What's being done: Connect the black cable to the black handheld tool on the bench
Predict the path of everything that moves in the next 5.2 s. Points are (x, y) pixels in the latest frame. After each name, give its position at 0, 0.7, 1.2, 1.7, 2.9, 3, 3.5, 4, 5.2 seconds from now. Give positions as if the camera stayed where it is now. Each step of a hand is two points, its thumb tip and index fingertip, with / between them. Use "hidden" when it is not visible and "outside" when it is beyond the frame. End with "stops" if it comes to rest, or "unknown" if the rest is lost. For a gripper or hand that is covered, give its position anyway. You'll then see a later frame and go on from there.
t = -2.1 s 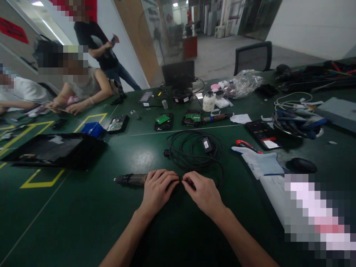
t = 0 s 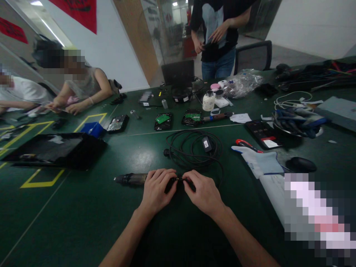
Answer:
black electric screwdriver: (141, 179) (141, 179) (141, 178) (141, 179) (97, 183) (83, 189) (70, 197) (115, 182) (130, 178)
black power cable: (222, 170) (222, 170) (222, 170) (222, 170) (176, 169) (162, 171) (150, 172) (203, 169) (219, 164)
left hand: (175, 180)/(177, 176) (175, 180)/(178, 176) (175, 180)/(178, 176) (175, 180)/(178, 176) (132, 165)/(132, 163) (120, 166)/(118, 163) (110, 170)/(106, 168) (153, 173)/(152, 171) (163, 170)/(165, 164)
right hand: (187, 182)/(183, 180) (187, 181)/(183, 180) (186, 181)/(183, 180) (186, 181)/(183, 180) (191, 177)/(186, 175) (191, 176)/(186, 176) (192, 176)/(187, 174) (181, 190)/(175, 187) (187, 181)/(185, 181)

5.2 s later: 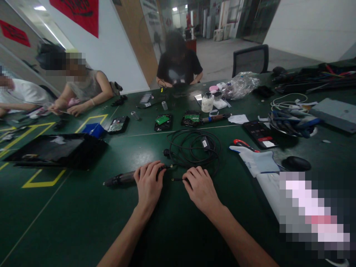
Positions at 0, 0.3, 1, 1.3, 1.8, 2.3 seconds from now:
black electric screwdriver: (131, 177) (130, 177) (145, 180) stops
left hand: (163, 169)/(164, 164) (164, 170)/(164, 165) (179, 181)/(181, 177) stops

